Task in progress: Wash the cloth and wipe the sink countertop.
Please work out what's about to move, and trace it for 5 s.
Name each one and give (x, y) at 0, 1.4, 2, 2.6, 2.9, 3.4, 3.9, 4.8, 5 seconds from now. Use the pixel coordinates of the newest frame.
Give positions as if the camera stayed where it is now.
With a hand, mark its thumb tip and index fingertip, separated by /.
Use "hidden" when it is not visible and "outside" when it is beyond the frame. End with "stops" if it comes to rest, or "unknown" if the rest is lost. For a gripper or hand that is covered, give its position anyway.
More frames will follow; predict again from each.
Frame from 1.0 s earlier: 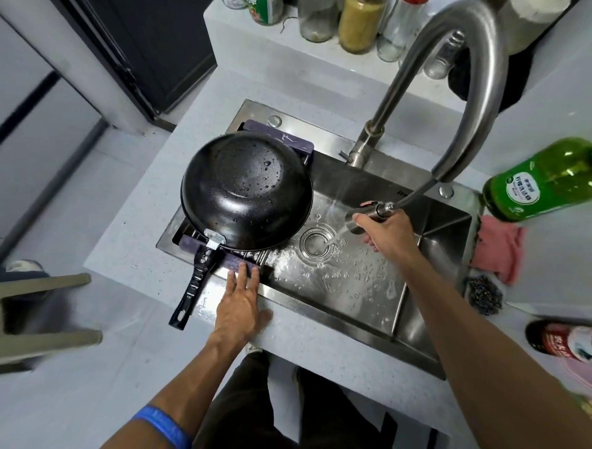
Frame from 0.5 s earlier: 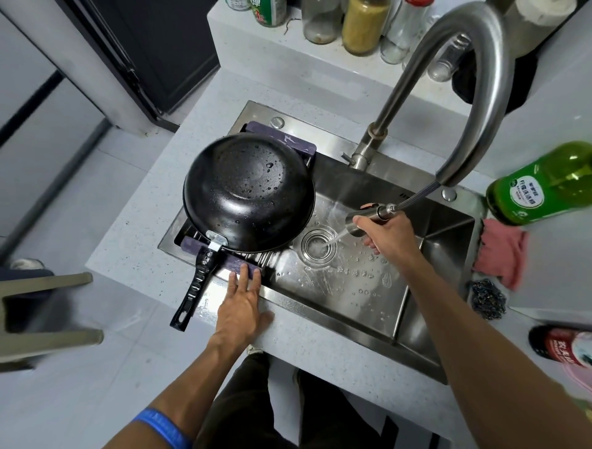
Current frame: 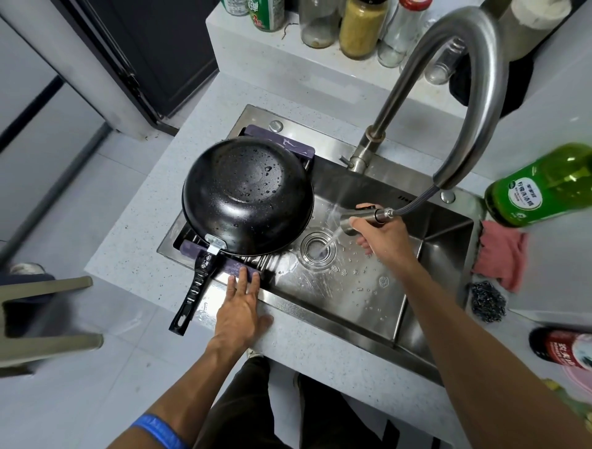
steel pull-out faucet spray head: (364, 218) (372, 228) (374, 226) (404, 202) (450, 217) (406, 252) (326, 240) (312, 237) (343, 227)
left hand: (274, 311)/(253, 267) (274, 312)/(254, 267) (273, 312)/(254, 266) (272, 313)/(253, 267) (273, 313)/(253, 268) (252, 300)/(250, 272) (252, 301)/(249, 277) (247, 304)/(247, 270) (246, 303)/(248, 267)
right hand: (352, 219)/(353, 212) (361, 229)/(360, 233) (361, 228)/(361, 224) (398, 207)/(401, 198) (439, 225)/(448, 232) (392, 255)/(397, 269) (316, 242)/(321, 253) (303, 242)/(305, 248) (331, 231)/(330, 230)

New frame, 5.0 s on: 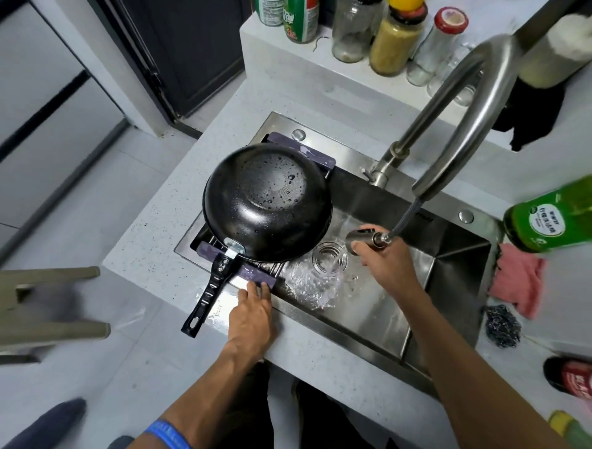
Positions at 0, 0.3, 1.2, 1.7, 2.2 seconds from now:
steel pull-out faucet spray head: (365, 241) (392, 240) (398, 215) (386, 207) (388, 204)
left hand: (260, 309)/(265, 273) (259, 306)/(267, 273) (295, 300)/(304, 293) (353, 182)/(352, 172) (368, 174)/(368, 172)
right hand: (353, 244)/(353, 243) (377, 245)/(380, 242) (386, 213)/(380, 194) (375, 207)/(369, 184) (392, 235)/(396, 205)

